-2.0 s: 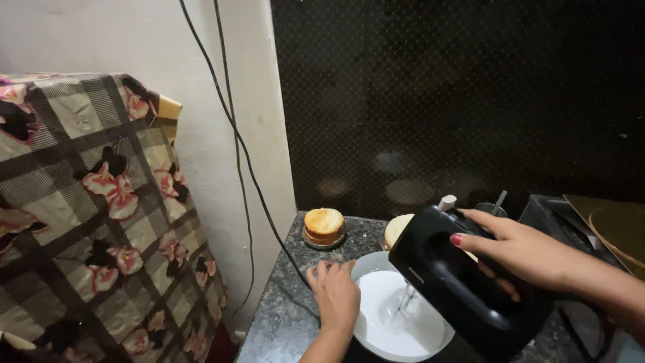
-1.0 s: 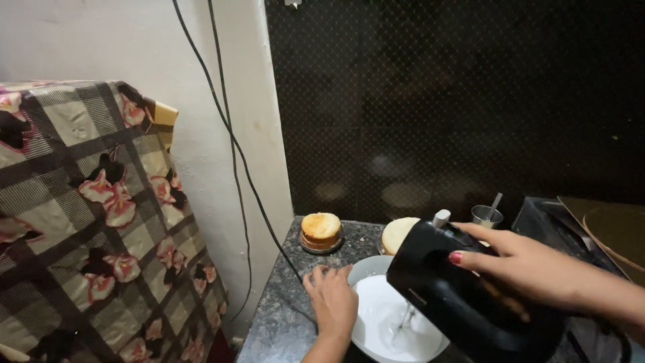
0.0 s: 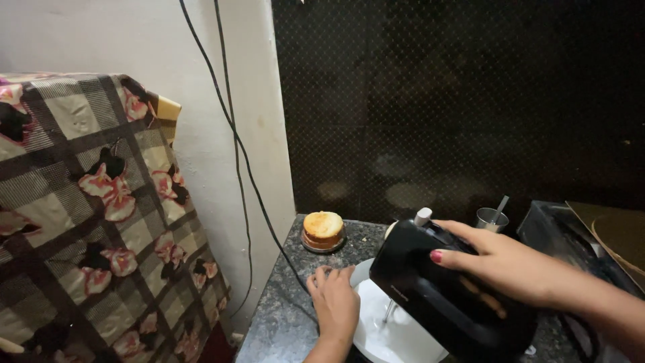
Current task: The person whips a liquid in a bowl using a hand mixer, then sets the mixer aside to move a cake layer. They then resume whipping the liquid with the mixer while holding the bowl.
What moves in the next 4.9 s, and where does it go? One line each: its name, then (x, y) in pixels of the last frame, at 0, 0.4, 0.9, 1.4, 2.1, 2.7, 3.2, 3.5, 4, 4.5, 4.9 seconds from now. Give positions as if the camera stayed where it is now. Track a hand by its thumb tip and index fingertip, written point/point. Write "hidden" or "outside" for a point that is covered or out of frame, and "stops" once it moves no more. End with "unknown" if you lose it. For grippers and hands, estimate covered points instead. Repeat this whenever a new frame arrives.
black electric hand mixer: (450, 295) (474, 300) (462, 279) (444, 282) (490, 304) (456, 292) (474, 290) (448, 270) (461, 282) (492, 296) (461, 280)
left hand: (346, 283)/(351, 268) (347, 283)/(352, 267) (345, 281)/(351, 264) (345, 281)/(351, 265) (353, 283)/(360, 264) (359, 281)/(361, 263) (361, 278)/(364, 257) (362, 279)/(356, 252) (360, 276)/(360, 257) (362, 277)/(369, 261) (365, 275)/(369, 261)
right hand: (432, 257)/(432, 227) (460, 265)/(461, 235) (452, 242)/(455, 217) (433, 249)/(427, 221) (479, 262)/(491, 255) (438, 249)/(469, 225) (452, 247)/(464, 248) (422, 225)/(442, 233) (443, 240)/(453, 231) (469, 254)/(486, 264) (431, 235)/(455, 238)

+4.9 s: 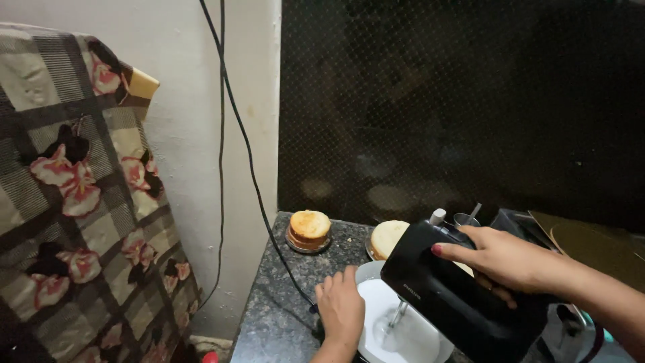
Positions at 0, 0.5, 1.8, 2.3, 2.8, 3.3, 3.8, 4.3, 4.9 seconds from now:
black electric hand mixer: (461, 294) (445, 291) (462, 298) (483, 309) (480, 308) (453, 297) (482, 320) (480, 309) (455, 304)
right hand: (434, 248)/(451, 252) (422, 242)/(437, 251) (444, 254)/(457, 261) (471, 267)/(482, 272) (470, 244)/(472, 252) (440, 231)/(441, 238) (474, 255)/(476, 276) (470, 241)/(471, 251) (441, 236)/(441, 244)

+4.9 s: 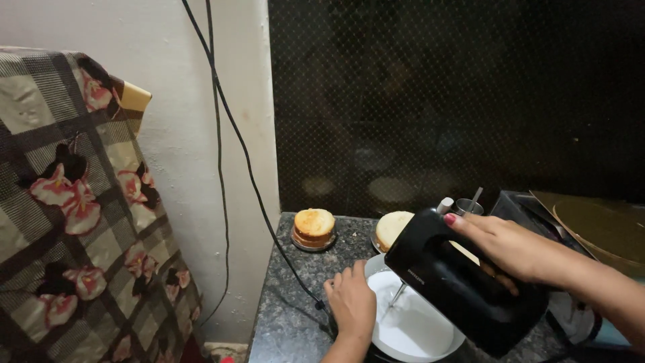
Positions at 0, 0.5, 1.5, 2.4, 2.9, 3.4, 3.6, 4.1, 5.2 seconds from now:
black electric hand mixer: (465, 281) (488, 298) (490, 288) (489, 292) (505, 293) (488, 287) (480, 283) (470, 286) (501, 289)
right hand: (446, 217)/(446, 225) (473, 233)/(474, 248) (477, 224)/(478, 243) (477, 226)/(478, 239) (491, 234)/(495, 253) (475, 222)/(478, 239) (465, 221)/(470, 229) (453, 231)/(463, 220) (487, 232)/(501, 258)

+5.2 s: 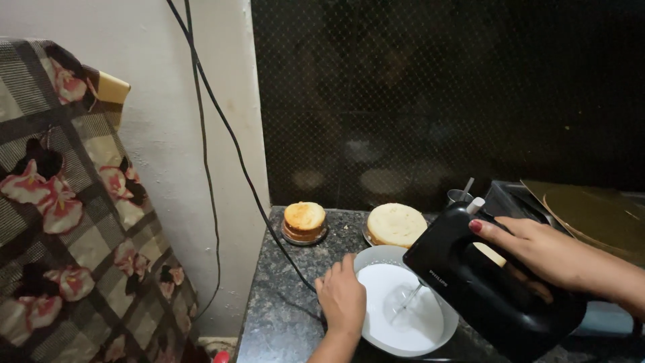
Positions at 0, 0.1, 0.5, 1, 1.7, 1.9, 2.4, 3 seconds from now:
black electric hand mixer: (490, 281) (486, 277) (463, 267) (459, 279) (497, 290) (501, 292) (482, 274) (461, 275)
right hand: (476, 224)/(490, 250) (469, 218)/(485, 245) (446, 208)/(451, 220) (439, 222)/(444, 226) (483, 236)/(495, 261) (487, 236)/(500, 261) (465, 216)/(472, 231) (437, 217)/(444, 217)

